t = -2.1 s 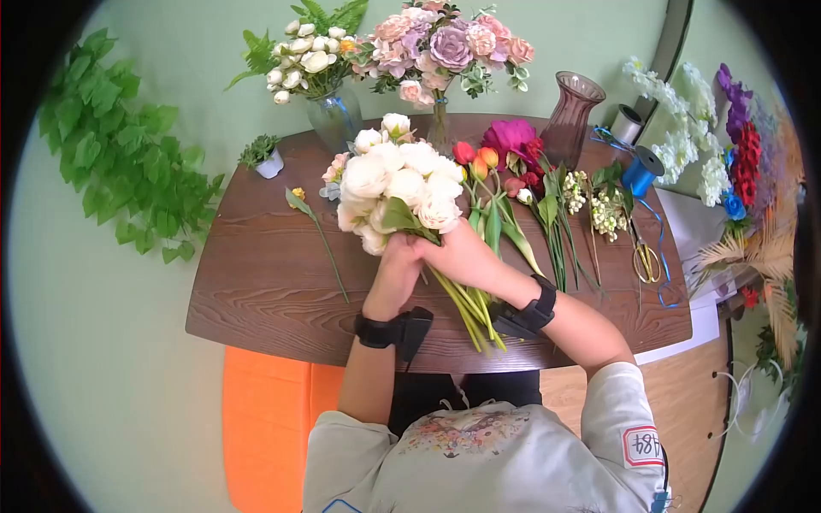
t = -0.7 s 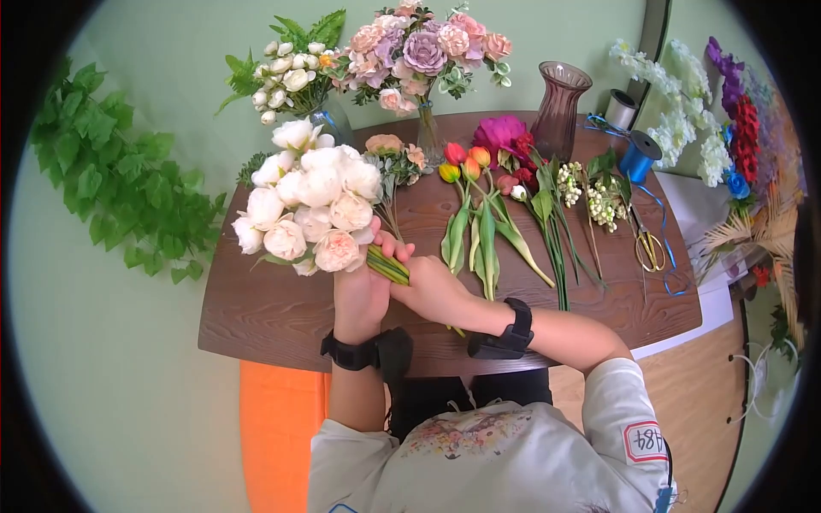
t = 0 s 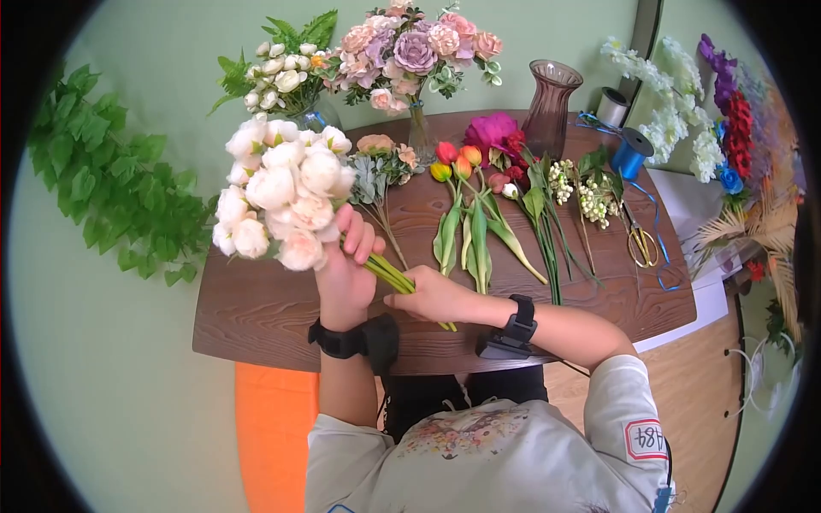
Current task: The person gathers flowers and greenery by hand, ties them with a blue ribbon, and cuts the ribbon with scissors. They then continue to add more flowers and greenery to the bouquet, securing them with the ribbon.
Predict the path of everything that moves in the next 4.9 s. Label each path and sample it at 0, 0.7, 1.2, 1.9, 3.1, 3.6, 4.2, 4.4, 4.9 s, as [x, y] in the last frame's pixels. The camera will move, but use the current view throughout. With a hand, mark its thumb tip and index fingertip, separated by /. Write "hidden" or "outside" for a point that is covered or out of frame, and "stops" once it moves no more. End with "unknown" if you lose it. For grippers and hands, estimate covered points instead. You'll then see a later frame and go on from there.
white peony bunch: [305, 212] [277, 226] [293, 235] [327, 217] [418, 213] [428, 208] stops
peach flower sprig with gray-green leaves: [377, 173] [377, 173] [364, 179] [357, 170] stops
red and yellow tulip bunch: [470, 208] [470, 208] [470, 208] [470, 208] [502, 211] [506, 209] [509, 224] stops
single white bud stem: [523, 209] [523, 209] [523, 209] [523, 209] [523, 209] [523, 209] [523, 209] [523, 209] [542, 202]
left hand: [338, 204]/[342, 236] [305, 217]/[310, 247] [313, 231]/[315, 254] [352, 213]/[352, 236] [435, 223]/[434, 212] [448, 216]/[446, 205] [452, 243]/[441, 214] [446, 240]/[420, 215] [456, 285]/[467, 253]
right hand: [387, 301]/[407, 310] [401, 328]/[404, 313] [387, 246]/[398, 255] [420, 215]/[419, 205] [500, 238]/[496, 222] [505, 242]/[496, 219] [562, 221]/[561, 223] [564, 217]/[564, 217] [559, 225]/[565, 219]

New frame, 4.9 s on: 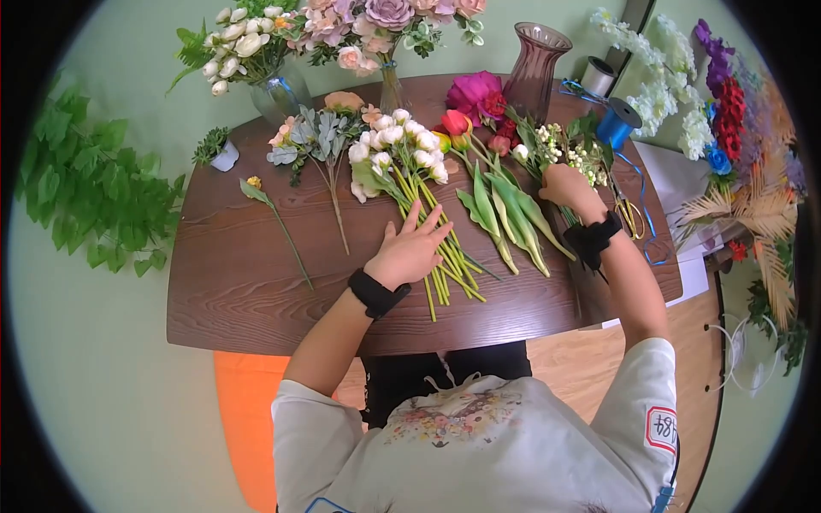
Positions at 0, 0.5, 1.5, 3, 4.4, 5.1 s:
single white bud stem: [534, 168] [553, 102] [399, 176] hidden hidden hidden
pink and lilac bouquet: [385, 26] [385, 26] [385, 26] [333, 6] [297, 92] [270, 100]
short blue ribbon: hidden hidden hidden [373, 198] [345, 215] [355, 196]
cream peony stems: hidden hidden hidden [418, 20] [265, 184] [269, 176]
left hand: [435, 258]/[446, 222] [425, 250]/[434, 216] [425, 254]/[438, 234] [333, 116]/[341, 92] [322, 162]/[342, 173] [322, 146]/[354, 149]
right hand: [543, 193]/[549, 187] [559, 140]/[569, 132] [424, 164]/[428, 160] [336, 94]/[346, 135] [369, 216]/[355, 198] [379, 237]/[387, 222]

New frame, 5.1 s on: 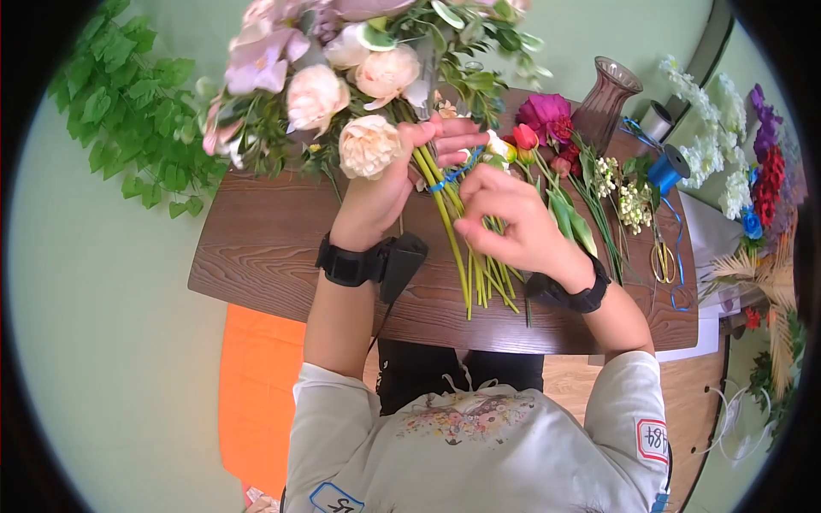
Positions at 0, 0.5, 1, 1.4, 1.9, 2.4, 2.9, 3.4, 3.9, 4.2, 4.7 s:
pink and lilac bouquet: [372, 71] [376, 84] [279, 87] [382, 136] [397, 135] [388, 129] [400, 123] [396, 124] [321, 109] [379, 117] [392, 119]
short blue ribbon: [449, 180] [446, 212] [510, 199] [594, 144] [596, 152] [583, 147] [551, 211] [569, 178] [584, 173] [579, 172] [575, 192]
cream peony stems: [372, 139] [414, 161] [324, 126] [395, 174] [409, 169] [371, 170] [403, 160] [398, 162] [320, 158] [379, 157] [409, 162]
left hand: [434, 124]/[458, 136] [449, 175]/[460, 126] [369, 108]/[387, 130] [415, 174]/[431, 164] [430, 178]/[433, 172] [404, 180]/[415, 168] [429, 164]/[414, 178] [430, 170]/[432, 167] [347, 156]/[349, 149] [399, 160]/[400, 154] [418, 163]/[410, 175]
right hand: [463, 222]/[473, 210] [443, 214]/[457, 220] [518, 206]/[514, 205] [630, 174]/[620, 169] [639, 186]/[624, 181] [614, 201]/[599, 187] [568, 204]/[561, 201] [568, 182]/[559, 190] [577, 182]/[569, 190] [573, 185]/[565, 193] [573, 193]/[565, 199]

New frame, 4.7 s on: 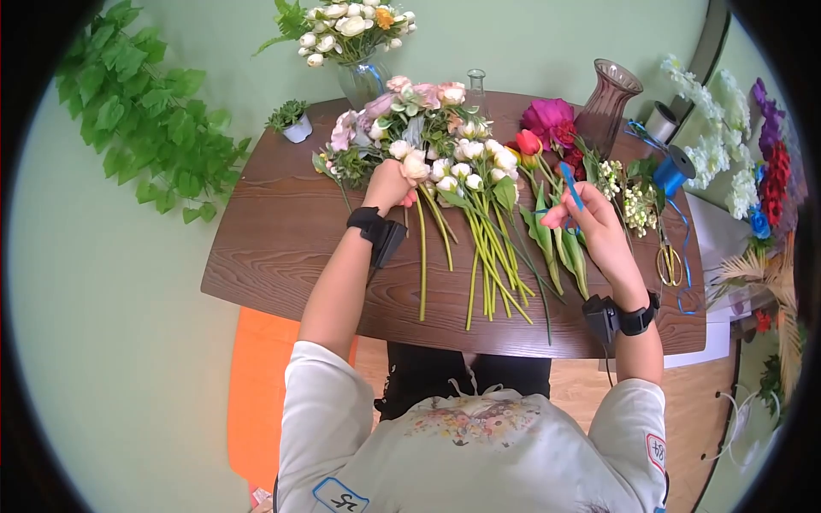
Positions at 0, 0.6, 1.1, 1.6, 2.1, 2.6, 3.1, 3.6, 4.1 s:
pink and lilac bouquet: [395, 128] [386, 136] [386, 136] [386, 136] [386, 136] [378, 137] [383, 144] [385, 143] [389, 142]
short blue ribbon: [572, 195] [562, 204] [571, 203] [605, 181] [592, 193] [585, 194] [573, 200] [563, 205] [580, 207]
cream peony stems: [413, 169] [430, 174] [431, 152] [492, 163] stops
single yellow bud stem: [341, 190] [341, 190] [341, 190] [341, 190] [341, 190] [341, 190] [341, 190] [341, 190] [323, 201]
left hand: [422, 171]/[415, 182] [432, 186]/[424, 192] [440, 163]/[440, 160] [485, 181]/[476, 178] [414, 162]/[407, 171] [416, 185]/[408, 200] [408, 211]/[399, 225] [402, 198]/[385, 213] [340, 232]/[333, 242]
right hand: [570, 196]/[563, 202] [564, 200]/[557, 207] [568, 198]/[562, 205] [596, 193]/[588, 197] [595, 189]/[590, 191] [583, 188]/[578, 192] [573, 193]/[566, 195] [572, 196]/[565, 198] [592, 197]/[585, 199]

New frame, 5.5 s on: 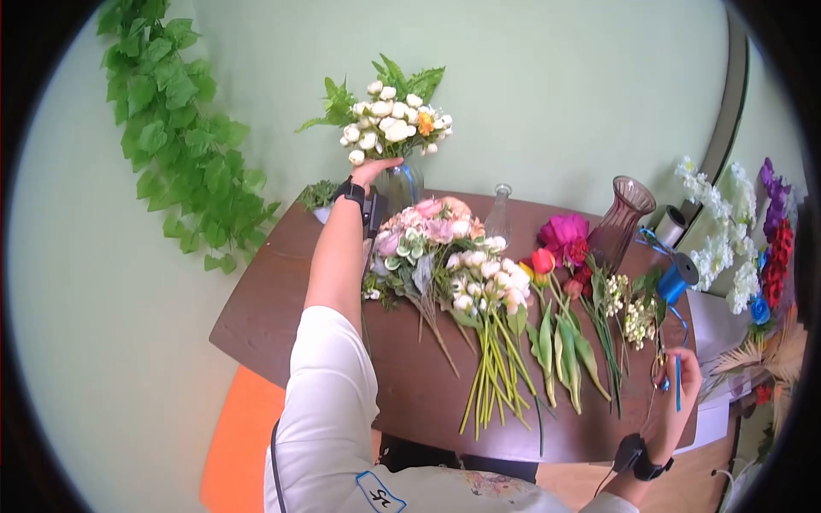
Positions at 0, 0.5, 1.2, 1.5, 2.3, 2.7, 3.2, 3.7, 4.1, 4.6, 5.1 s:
short blue ribbon: [675, 374] [658, 368] [609, 312] [449, 297] [452, 279] [439, 295] [454, 282] [469, 267] [484, 252] [501, 234] [463, 268]
white rosebud bouquet with ferns and yellow flower: [389, 122] [394, 114] [284, 78] [387, 175] [392, 188] [369, 180] [382, 186] [372, 183] [416, 205] [367, 188] [386, 203]
long blue ribbon: [405, 173] [402, 171] [343, 149] [386, 262] [424, 272] [411, 270] [426, 278] [416, 278] [442, 282] [415, 269] [425, 297]
left hand: [405, 160]/[385, 158] [401, 151]/[390, 139] [299, 97]/[308, 94] [384, 190]/[414, 190] [432, 249]/[434, 218] [413, 242]/[422, 223] [421, 249]/[431, 233] [407, 251]/[416, 222] [439, 273]/[447, 246] [417, 249]/[420, 230] [440, 263]/[432, 238]
right hand: [673, 356]/[668, 356] [662, 354]/[658, 354] [610, 313]/[622, 317] [442, 292]/[439, 263] [435, 278]/[448, 239] [429, 297]/[434, 285] [441, 282]/[448, 273] [477, 289]/[481, 297] [496, 252]/[507, 253] [488, 287]/[499, 262] [461, 301]/[452, 292]

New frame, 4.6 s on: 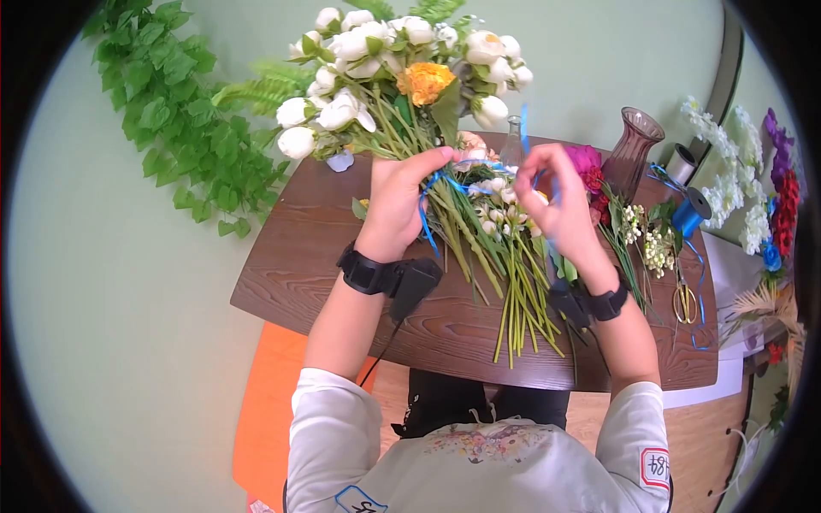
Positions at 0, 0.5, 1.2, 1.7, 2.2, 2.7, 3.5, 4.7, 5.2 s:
short blue ribbon: [525, 139] [493, 166] hidden hidden hidden hidden hidden [671, 227] [663, 224]
white rosebud bouquet with ferns and yellow flower: [398, 90] [417, 98] [370, 101] [407, 95] [390, 97] [299, 107] [321, 209] [404, 191] [404, 191]
long blue ribbon: [443, 180] [457, 204] [465, 181] [456, 193] [443, 197] [553, 170] [669, 198] [640, 202] [620, 240]
left hand: [446, 153]/[446, 137] [470, 163]/[460, 141] [418, 154]/[414, 129] [444, 163]/[454, 147] [421, 161]/[433, 131] [333, 162]/[338, 128] [342, 225]/[344, 223] [521, 231]/[508, 168] [605, 240]/[611, 228]
right hand: [517, 190]/[525, 166] [494, 201]/[485, 189] [579, 169]/[588, 169] [469, 218]/[465, 227] [470, 203]/[487, 224] [587, 138]/[584, 156] [698, 191]/[692, 215] [661, 214]/[649, 238] [645, 227]/[630, 251]

